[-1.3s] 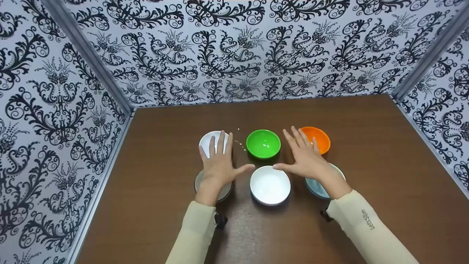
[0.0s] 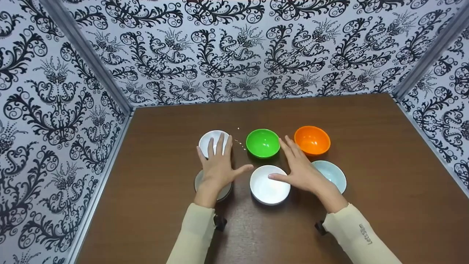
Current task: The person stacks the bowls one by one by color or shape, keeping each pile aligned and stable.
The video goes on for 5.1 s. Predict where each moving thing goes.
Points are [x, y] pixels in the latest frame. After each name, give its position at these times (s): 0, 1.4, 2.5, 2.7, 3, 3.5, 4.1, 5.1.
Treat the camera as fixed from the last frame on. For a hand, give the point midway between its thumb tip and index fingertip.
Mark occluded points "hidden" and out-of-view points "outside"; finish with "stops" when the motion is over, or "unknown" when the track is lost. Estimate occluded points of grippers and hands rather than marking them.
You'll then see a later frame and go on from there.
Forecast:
right hand: [275, 159] [273, 178] [277, 187] [277, 187] unknown

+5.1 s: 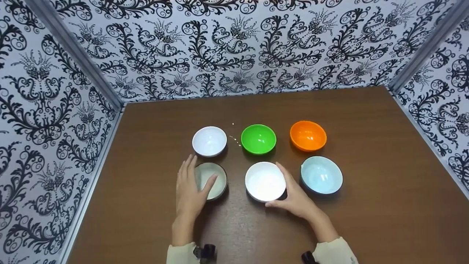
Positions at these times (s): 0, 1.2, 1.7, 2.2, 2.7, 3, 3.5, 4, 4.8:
left hand: [207, 168] [191, 184] [191, 187] unknown

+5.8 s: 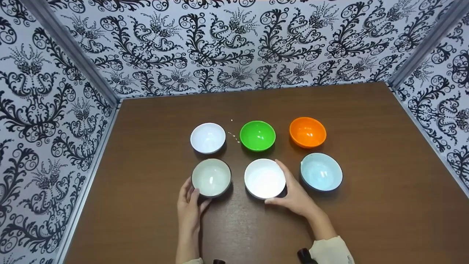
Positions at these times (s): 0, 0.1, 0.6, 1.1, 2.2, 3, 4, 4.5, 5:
grey-green ceramic bowl with dark rim: [212, 177] [213, 177] [218, 172] [232, 169] [257, 173] [263, 174] [268, 176] stops
left hand: [195, 185] [196, 185] [201, 179] [214, 175] [239, 175] [247, 171] [252, 168] [248, 168] [247, 170]

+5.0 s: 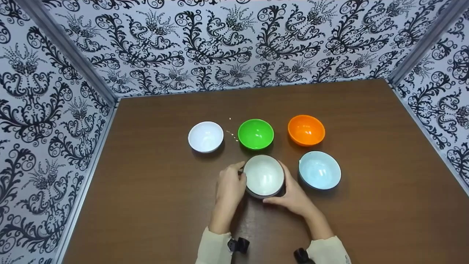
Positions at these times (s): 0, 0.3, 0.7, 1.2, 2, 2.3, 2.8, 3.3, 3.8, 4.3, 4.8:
left hand: [245, 169] [246, 169] [246, 169] [246, 169] [229, 165] [222, 165] [215, 166] [210, 163] [205, 160] [200, 157] [199, 155]

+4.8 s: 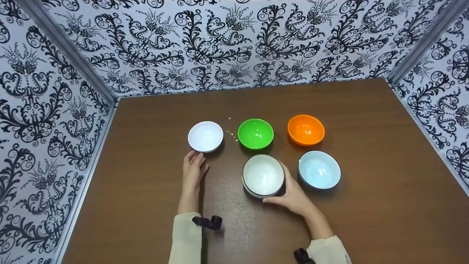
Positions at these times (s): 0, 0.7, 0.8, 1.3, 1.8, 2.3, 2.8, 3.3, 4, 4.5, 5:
small white plastic bowl: [205, 136] [205, 136] [205, 136] [205, 137] [206, 137] [206, 138] [204, 138] [205, 136] [210, 137] [216, 139] [224, 142]
left hand: [199, 154] [199, 152] [199, 151] [196, 148] [197, 147] [196, 149] [194, 150] [194, 149] [198, 148] [202, 149] [210, 150]

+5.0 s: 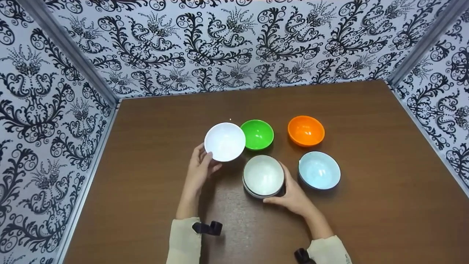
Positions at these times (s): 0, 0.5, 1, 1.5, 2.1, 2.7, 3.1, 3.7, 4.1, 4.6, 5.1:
small white plastic bowl: [225, 142] [233, 144] [243, 150] [249, 154] [254, 157] [257, 160] [259, 162] [262, 166] [264, 170] [265, 173] [265, 174]
left hand: [211, 150] [217, 152] [227, 154] [233, 157] [237, 159] [240, 162] [242, 164] [246, 165] [248, 167] stops

